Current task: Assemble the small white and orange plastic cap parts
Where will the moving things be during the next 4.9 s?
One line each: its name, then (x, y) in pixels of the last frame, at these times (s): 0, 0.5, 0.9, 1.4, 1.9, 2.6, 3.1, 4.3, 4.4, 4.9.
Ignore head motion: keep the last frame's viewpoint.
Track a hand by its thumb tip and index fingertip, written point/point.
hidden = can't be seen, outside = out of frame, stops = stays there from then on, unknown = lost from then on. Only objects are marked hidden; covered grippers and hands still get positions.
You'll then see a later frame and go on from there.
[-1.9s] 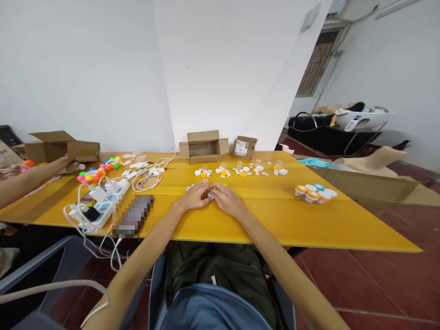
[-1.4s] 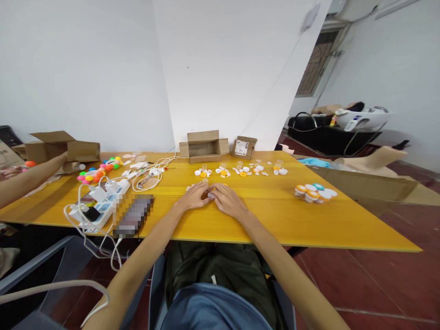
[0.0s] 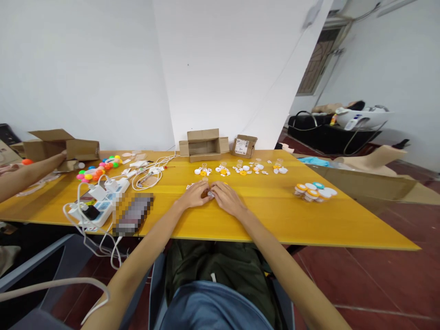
right hand: (212, 192)/(209, 197) (212, 192)/(209, 196) (213, 191)/(210, 196) (212, 191)/(209, 195) (219, 186)/(215, 189) (210, 191)/(209, 196) stops

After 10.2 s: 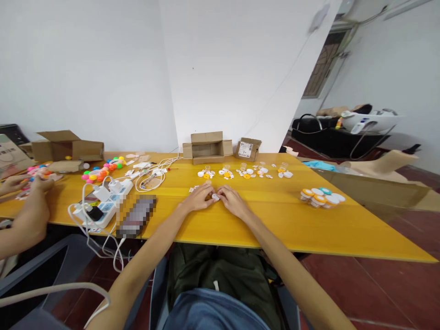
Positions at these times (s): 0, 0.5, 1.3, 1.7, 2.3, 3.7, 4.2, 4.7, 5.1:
orange round plastic cap: hidden hidden hidden (227, 189) (226, 190) (220, 191) stops
right hand: (218, 195)/(216, 198) (218, 195)/(215, 199) (218, 195)/(214, 200) (228, 190)/(223, 189) (223, 190)/(225, 192) (218, 190)/(220, 195) (217, 191)/(219, 197) stops

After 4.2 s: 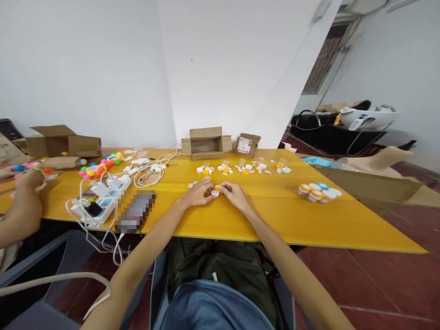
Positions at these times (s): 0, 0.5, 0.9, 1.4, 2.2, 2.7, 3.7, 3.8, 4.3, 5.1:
right hand: (216, 187)/(217, 193) (215, 187)/(216, 193) (215, 187)/(216, 193) (216, 187)/(216, 192) (214, 188)/(214, 193) (213, 192)/(212, 195) (213, 194)/(211, 193) stops

